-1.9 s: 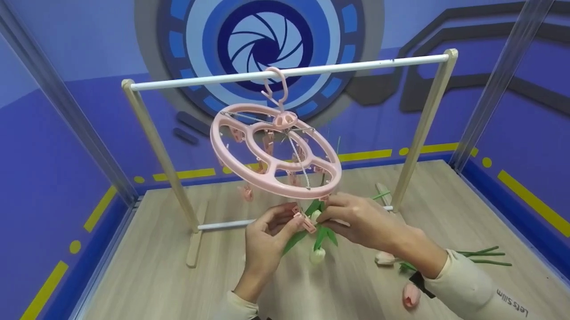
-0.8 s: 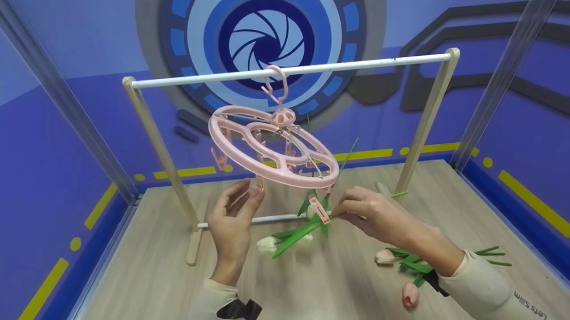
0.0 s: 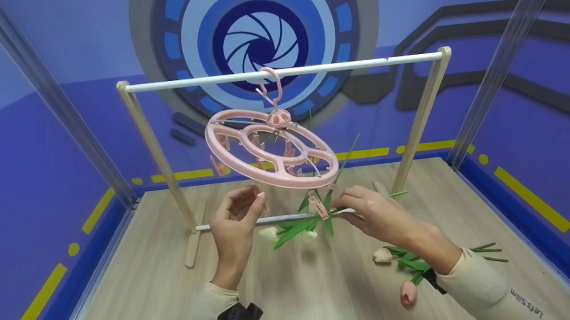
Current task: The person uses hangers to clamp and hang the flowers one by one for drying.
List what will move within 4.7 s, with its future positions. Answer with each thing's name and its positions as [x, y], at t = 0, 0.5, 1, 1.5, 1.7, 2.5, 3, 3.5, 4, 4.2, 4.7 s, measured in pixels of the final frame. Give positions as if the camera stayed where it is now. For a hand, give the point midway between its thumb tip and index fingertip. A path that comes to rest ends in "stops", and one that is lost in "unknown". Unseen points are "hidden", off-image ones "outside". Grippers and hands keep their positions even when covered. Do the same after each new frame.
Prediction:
white tulip: [316, 219] [316, 213] [314, 212] [321, 205] stops
pale pink tulip: [419, 255] [419, 255] [419, 255] [419, 255] [419, 255] [419, 255] [419, 255] [419, 255] [438, 249] [438, 249] [432, 244]
left hand: [262, 196] [268, 198] [267, 201] [270, 204] [270, 205] [273, 206] [277, 207] stops
right hand: [338, 217] [340, 212] [339, 213] [365, 215] [377, 214] [416, 221] [432, 233] [442, 244] [446, 253] [446, 254] [444, 248]

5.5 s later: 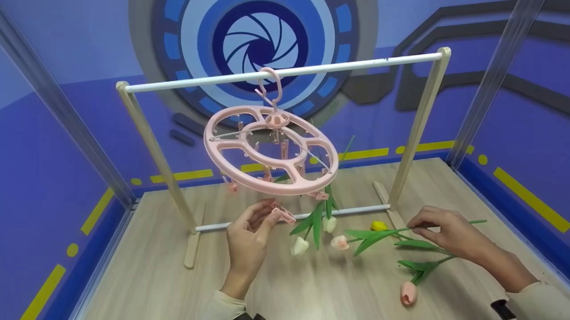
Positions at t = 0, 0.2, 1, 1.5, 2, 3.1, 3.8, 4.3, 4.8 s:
pale pink tulip: [393, 232] [386, 233] [361, 233] [336, 227] [318, 224] [312, 222] stops
left hand: [281, 209] [282, 209] [287, 211] [293, 212] [295, 212] [300, 212] [299, 208] [289, 206] [255, 199]
right hand: [412, 235] [407, 234] [381, 233] [359, 224] [340, 219] [326, 222] [325, 221] [325, 220] [333, 218]

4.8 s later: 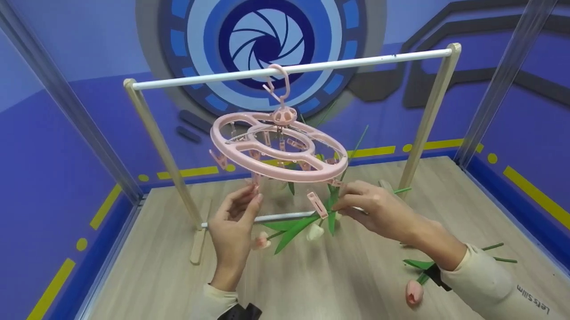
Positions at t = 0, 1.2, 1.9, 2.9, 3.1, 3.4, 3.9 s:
pale pink tulip: [314, 218] [321, 214] [328, 196] [326, 203] stops
left hand: [261, 197] [269, 194] [286, 201] [289, 208] stops
right hand: [338, 216] [348, 214] [348, 211] [380, 217] [390, 217] [403, 220] [423, 228]

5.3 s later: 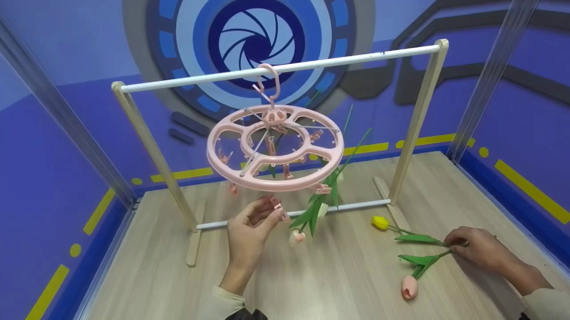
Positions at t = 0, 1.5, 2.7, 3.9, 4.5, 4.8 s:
yellow tulip: [435, 242] [427, 224] [374, 231] [321, 224] [309, 218] [307, 217]
left hand: [281, 207] [281, 207] [285, 208] [293, 208] stops
right hand: [448, 250] [439, 230] [384, 232] [339, 222] [325, 219] [319, 221]

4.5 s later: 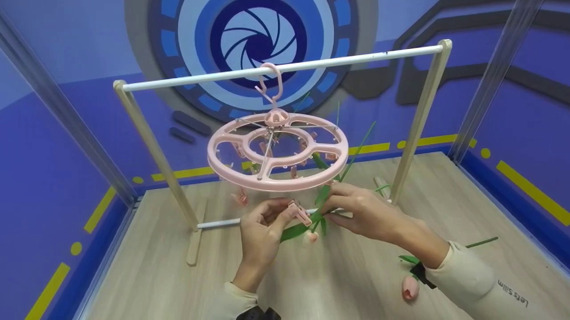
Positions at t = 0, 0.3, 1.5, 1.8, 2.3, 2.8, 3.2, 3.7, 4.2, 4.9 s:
yellow tulip: [313, 220] [312, 219] [309, 218] [309, 218] [311, 217] [318, 214] [323, 211] [324, 211] [322, 210] [319, 199]
left hand: [298, 208] [298, 208] [298, 206] [297, 203] [276, 200] [254, 198] [253, 198] [261, 202] [258, 202] [267, 202]
right hand: [326, 220] [321, 221] [318, 221] [319, 220] [326, 216] [334, 214] [340, 211] [341, 211] [340, 211] [342, 205]

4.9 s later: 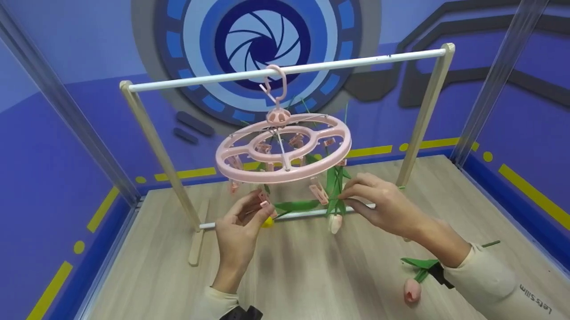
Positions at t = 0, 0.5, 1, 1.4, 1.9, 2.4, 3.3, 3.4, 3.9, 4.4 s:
right hand: [345, 206] [349, 195] [364, 196] [379, 198] [394, 205] [416, 213] [439, 240] [441, 243] [449, 254] [451, 259]

